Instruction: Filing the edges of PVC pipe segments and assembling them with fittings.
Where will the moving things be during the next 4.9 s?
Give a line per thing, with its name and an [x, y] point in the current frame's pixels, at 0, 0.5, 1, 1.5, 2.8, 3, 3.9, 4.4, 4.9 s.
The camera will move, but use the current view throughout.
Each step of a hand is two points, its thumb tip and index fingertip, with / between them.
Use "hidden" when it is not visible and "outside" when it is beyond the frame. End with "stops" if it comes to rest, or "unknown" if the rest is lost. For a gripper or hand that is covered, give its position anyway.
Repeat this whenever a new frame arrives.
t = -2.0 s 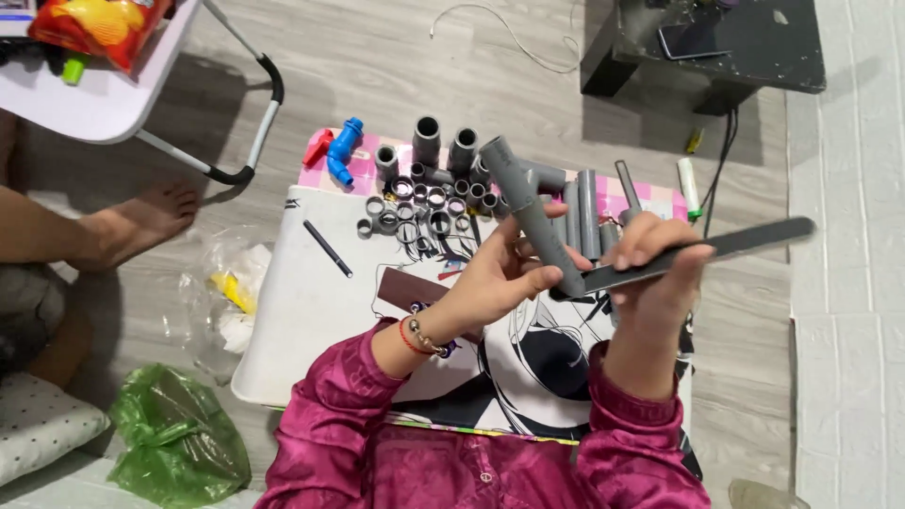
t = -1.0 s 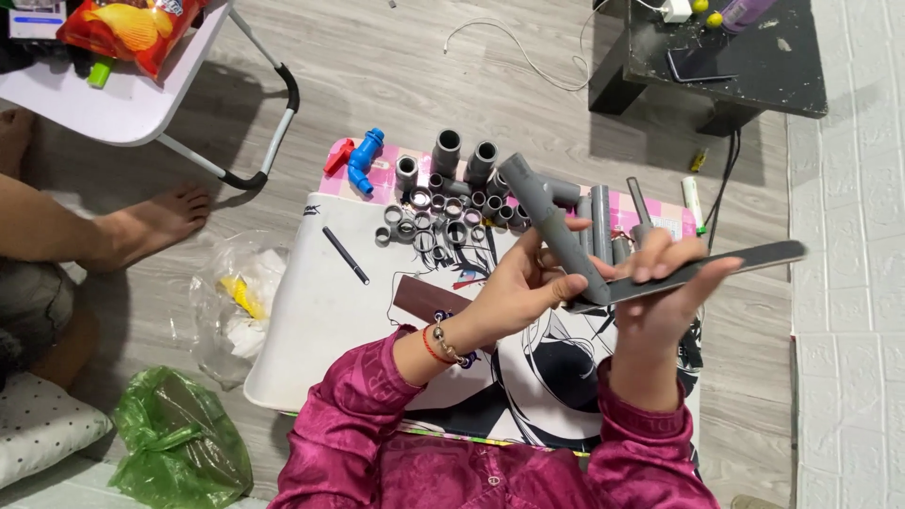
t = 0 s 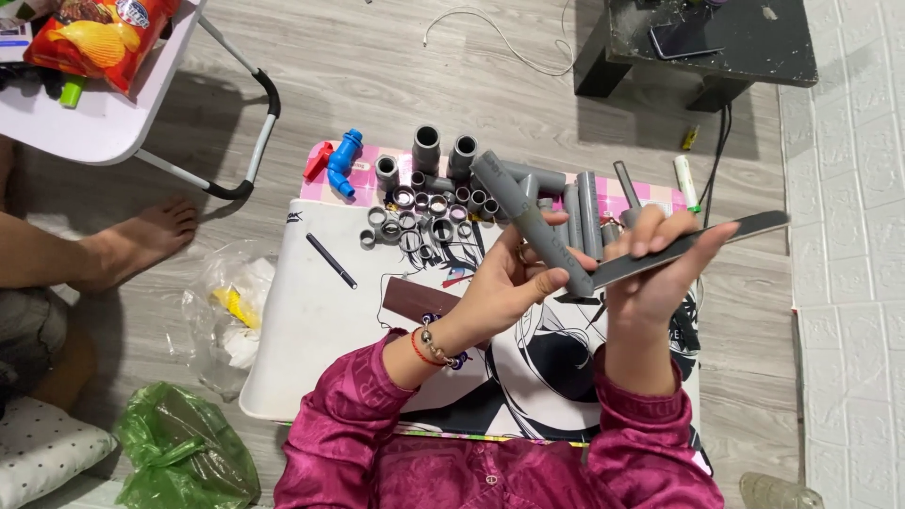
grey PVC pipe segment with joint: [532, 223] [534, 212] [516, 184] [457, 148] [511, 163] [506, 170] [522, 207] [511, 203] [489, 172]
long flat nail file: [676, 253] [763, 241] [797, 277] [798, 276] [713, 263] [682, 276] [643, 269] [663, 258] [780, 236]
left hand: [570, 272]/[565, 208] [562, 269]/[561, 209] [535, 232]/[537, 179] [471, 180]/[478, 141] [482, 202]/[509, 209] [512, 229]/[534, 200] [562, 267]/[548, 228] [555, 257]/[539, 222] [523, 229]/[527, 192]
right hand: [729, 240]/[659, 252] [840, 237]/[772, 250] [865, 293]/[783, 274] [872, 295]/[788, 273] [666, 270]/[687, 247] [632, 309]/[635, 291] [575, 279]/[580, 262] [588, 266]/[591, 254] [721, 245]/[733, 230]

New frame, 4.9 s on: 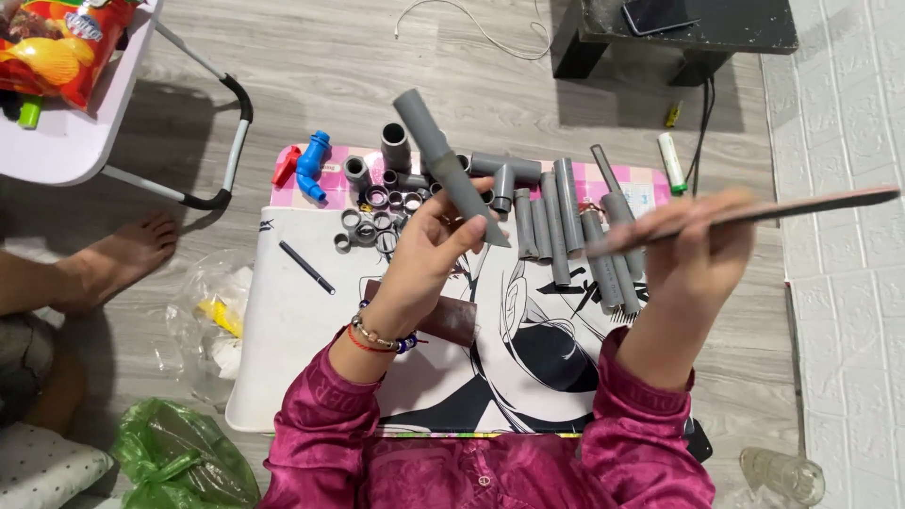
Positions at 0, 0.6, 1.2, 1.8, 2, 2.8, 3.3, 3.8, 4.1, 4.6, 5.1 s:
grey PVC pipe segment with joint: [448, 168] [481, 183] [498, 183] [506, 184] [498, 185] [111, 118] [293, 96] [504, 202] [505, 201] [512, 204] [493, 204]
long flat nail file: [742, 216] [597, 241] [568, 237] [606, 222] [588, 233] [687, 213] [672, 214] [632, 265] [632, 259] [623, 280] [628, 281]
left hand: [486, 225]/[491, 185] [511, 237]/[508, 202] [519, 241]/[513, 204] [521, 244]/[520, 212] [514, 239]/[518, 207] [125, 142]/[140, 103] [325, 133]/[338, 105] [521, 269]/[521, 217] [524, 270]/[519, 214] [529, 272]/[520, 214] [521, 261]/[510, 213]
right hand: [685, 229]/[697, 213] [534, 250]/[545, 223] [515, 258]/[523, 214] [547, 247]/[555, 204] [545, 244]/[554, 211] [662, 211]/[682, 191] [642, 220]/[656, 197] [574, 276]/[592, 257] [568, 279]/[585, 257] [546, 285]/[571, 266] [545, 277]/[562, 264]

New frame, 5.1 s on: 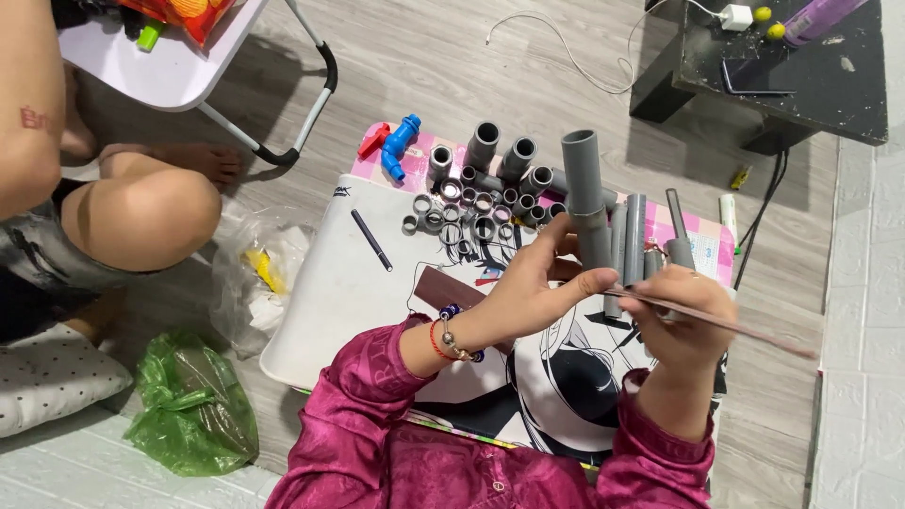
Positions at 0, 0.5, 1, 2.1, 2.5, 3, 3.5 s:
long flat nail file: [707, 318] [734, 315] [708, 319] [705, 319] [707, 322] [696, 322] [716, 321]
right hand: [619, 297]/[639, 288] [646, 311]/[677, 296] [618, 305]/[647, 295] [616, 308]/[645, 297] [620, 310]/[645, 298] [607, 303]/[633, 296] [622, 306]/[651, 293]

